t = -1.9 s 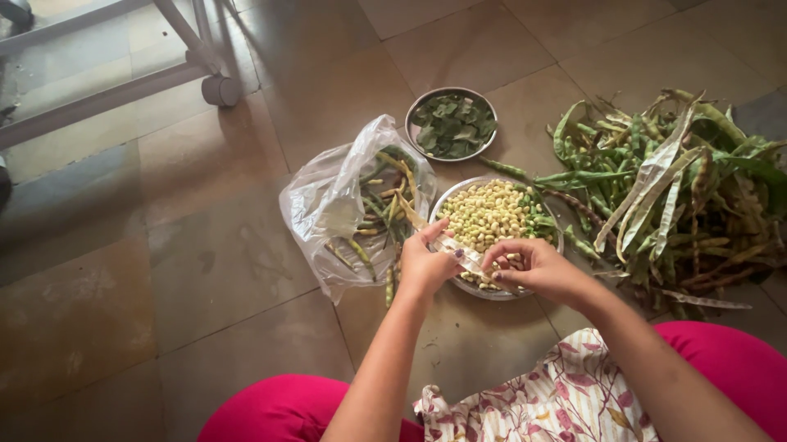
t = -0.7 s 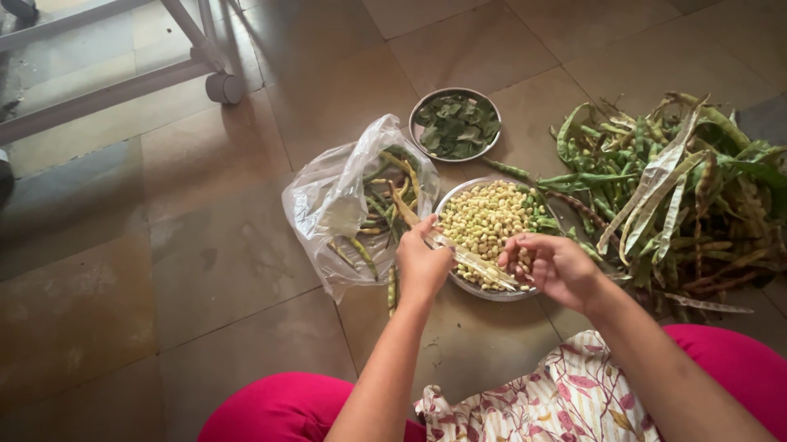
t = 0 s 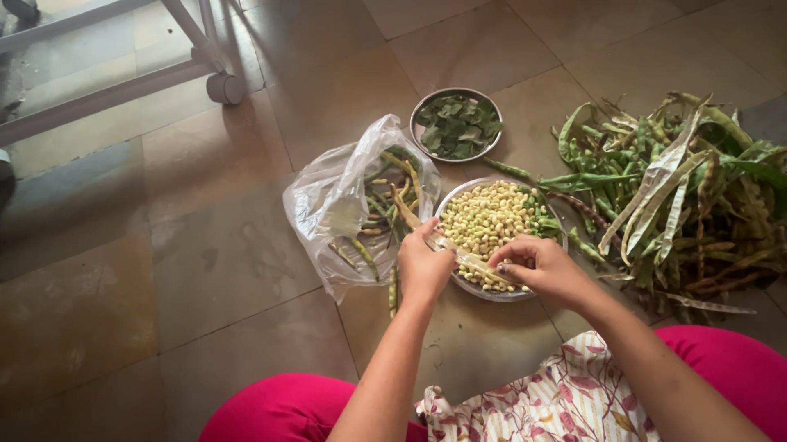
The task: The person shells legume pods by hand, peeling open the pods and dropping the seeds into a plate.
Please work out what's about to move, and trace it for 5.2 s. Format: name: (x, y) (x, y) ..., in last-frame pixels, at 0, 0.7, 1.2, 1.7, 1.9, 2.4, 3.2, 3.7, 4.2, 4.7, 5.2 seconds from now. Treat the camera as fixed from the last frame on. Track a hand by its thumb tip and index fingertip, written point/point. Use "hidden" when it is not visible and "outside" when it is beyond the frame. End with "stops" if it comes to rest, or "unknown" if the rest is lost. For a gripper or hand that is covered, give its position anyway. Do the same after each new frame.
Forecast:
long yellowish bean pod: (457, 253) (454, 253) (450, 258) (465, 262) (476, 270) (671, 172) (596, 219) (601, 223) stops
short green bean pod: (392, 291) (392, 291) (392, 291) (392, 291) (392, 291) hidden hidden (497, 293) (494, 268) stops
left hand: (448, 254)/(431, 216) (439, 244)/(428, 215) (441, 254)/(427, 220) (469, 265)/(464, 236) (472, 268)/(477, 242) (389, 260)/(386, 252) (406, 273)/(398, 273) (487, 295)/(483, 289) (497, 277)/(487, 263) (499, 285)/(478, 276) (503, 283)/(485, 276)
right hand: (504, 271)/(495, 267) (504, 263)/(501, 260) (534, 233)/(518, 234) (518, 228)/(504, 214) (495, 281)/(479, 268) (681, 208)/(679, 191) (597, 224)/(596, 210) (509, 277)/(499, 269) (510, 264)/(499, 257) stops

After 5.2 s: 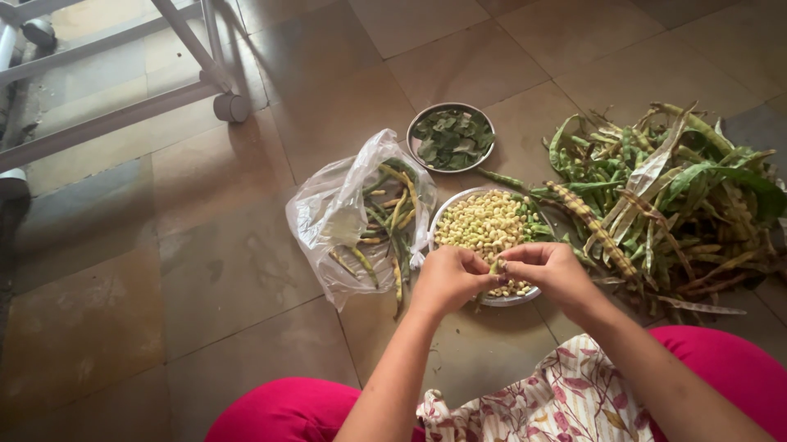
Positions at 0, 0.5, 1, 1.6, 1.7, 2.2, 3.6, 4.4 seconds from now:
short green bean pod: (494, 270) (495, 286) (495, 288) (494, 286) (493, 286) (488, 288) (486, 281) (474, 283)
left hand: (500, 282)/(483, 276) (493, 285)/(489, 281) (493, 285)/(497, 282) (491, 277)/(499, 283) (492, 275)/(497, 282) (492, 281)/(491, 281) (485, 270)/(486, 277) (479, 269)/(480, 274)
right hand: (509, 266)/(502, 259) (513, 265)/(503, 262) (516, 264)/(500, 265) (519, 264)/(505, 263) (516, 266)/(504, 263) (513, 268)/(504, 254) (526, 251)/(517, 256) (516, 258)/(516, 264)

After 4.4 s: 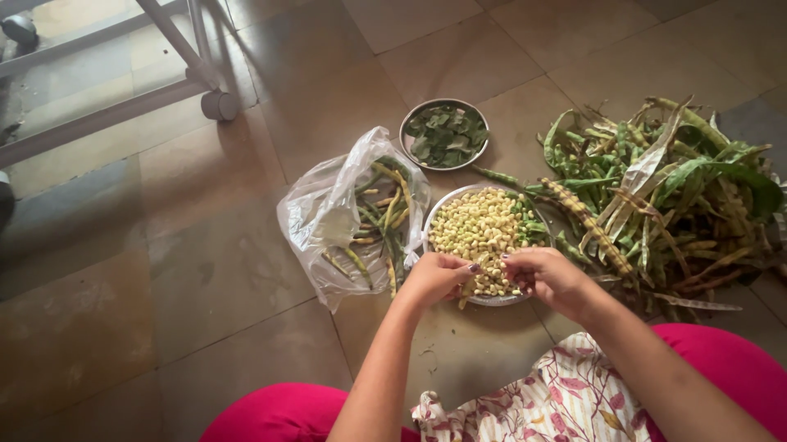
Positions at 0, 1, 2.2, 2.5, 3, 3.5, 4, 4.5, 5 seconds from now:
short green bean pod: (469, 284) (471, 270) (475, 267) (475, 267) (475, 269) (465, 278) (468, 271) (482, 265) (487, 262)
left hand: (474, 270)/(474, 275) (495, 274)/(488, 271) (481, 266)/(470, 272) (485, 266)/(471, 275) (482, 266)/(470, 271) (467, 286)/(461, 288) (475, 287)/(475, 251) (485, 285)/(487, 261) (480, 285)/(482, 257)
right hand: (510, 259)/(510, 264) (507, 266)/(501, 276) (502, 267)/(502, 279) (503, 267)/(501, 279) (502, 268)/(501, 280) (508, 257)/(505, 267) (508, 257)/(500, 254) (498, 268)/(494, 265) (503, 259)/(499, 265)

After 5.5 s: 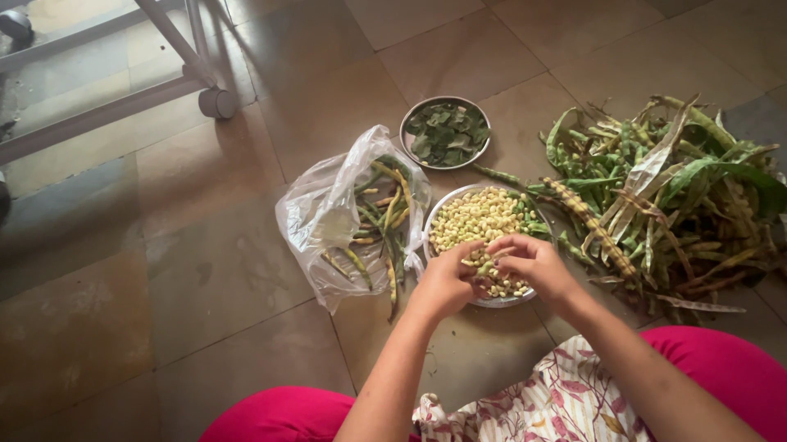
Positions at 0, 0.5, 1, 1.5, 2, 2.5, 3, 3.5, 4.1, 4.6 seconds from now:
short green bean pod: (480, 262) (479, 263) (477, 262) (479, 261) (478, 275) (485, 277) (487, 277) (483, 279) (485, 288) (491, 293)
left hand: (479, 291)/(481, 244) (462, 255)/(449, 222) (467, 251)/(470, 237) (469, 253)/(473, 235) (471, 264)/(479, 248) (484, 270)/(484, 250) (480, 268)/(479, 234) (474, 266)/(475, 233) (465, 285)/(491, 242) (474, 292)/(500, 249)
right hand: (503, 263)/(494, 254) (498, 265)/(489, 261) (490, 269)/(486, 262) (489, 260)/(482, 267) (491, 280)/(487, 272) (488, 285)/(496, 276) (496, 263)/(498, 277) (493, 275)/(485, 264) (494, 281)/(491, 274) (501, 288)/(500, 282)

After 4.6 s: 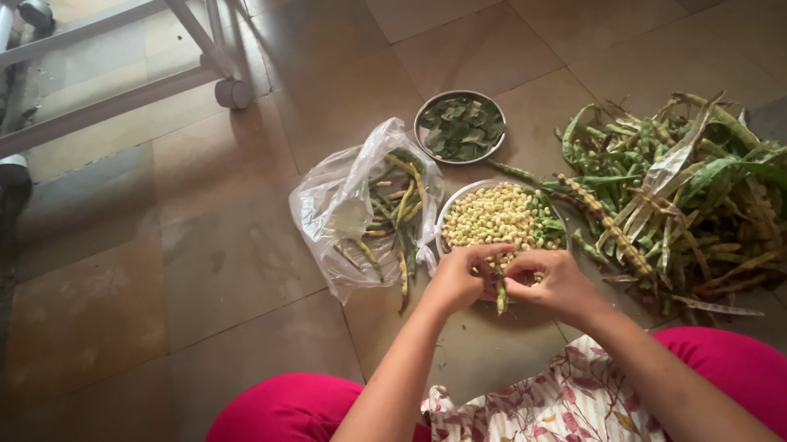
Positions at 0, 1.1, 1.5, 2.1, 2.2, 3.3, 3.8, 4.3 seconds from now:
short green bean pod: (500, 290) (497, 288) (501, 272) (495, 271) (498, 269) (495, 274) stops
left hand: (483, 288)/(511, 245) (500, 279)/(504, 245) (494, 267)/(495, 244) (491, 263)/(497, 238) (489, 257)/(495, 232) (486, 266)/(495, 235) (479, 266)/(491, 236) (478, 263)/(485, 236)
right hand: (511, 285)/(510, 278) (505, 279)/(503, 267) (508, 267)/(507, 266) (508, 269)/(505, 267) (511, 261)/(504, 265) (502, 259)/(500, 248) (506, 262)/(498, 246) (506, 262)/(501, 255)

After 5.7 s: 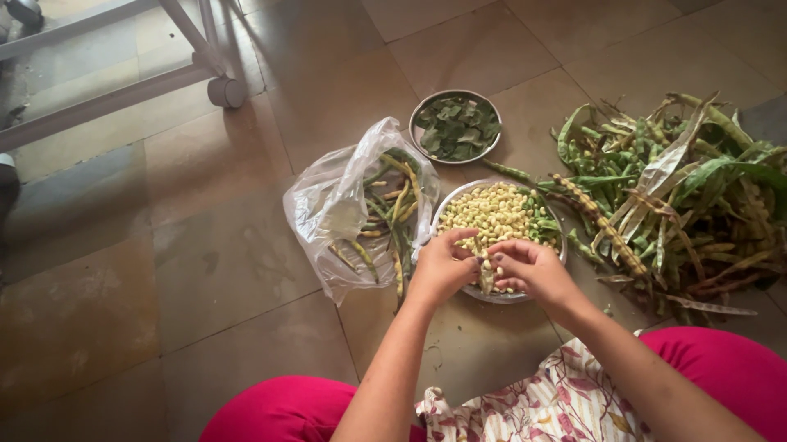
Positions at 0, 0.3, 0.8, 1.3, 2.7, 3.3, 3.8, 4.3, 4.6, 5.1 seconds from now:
short green bean pod: (486, 271) (487, 272) (484, 270) (675, 208) hidden hidden hidden hidden hidden hidden
left hand: (474, 261)/(476, 232) (476, 261)/(476, 233) (474, 257)/(472, 227) (472, 244)/(466, 225) (496, 260)/(496, 257) (507, 297)/(497, 295) (505, 273)/(504, 288) (501, 263)/(504, 278) stops
right hand: (500, 257)/(490, 253) (498, 265)/(491, 255) (495, 273)/(492, 269) (687, 218)/(691, 212) (525, 267)/(516, 257) (520, 270)/(512, 261) (518, 274)/(505, 272) (518, 273)/(507, 261) stops

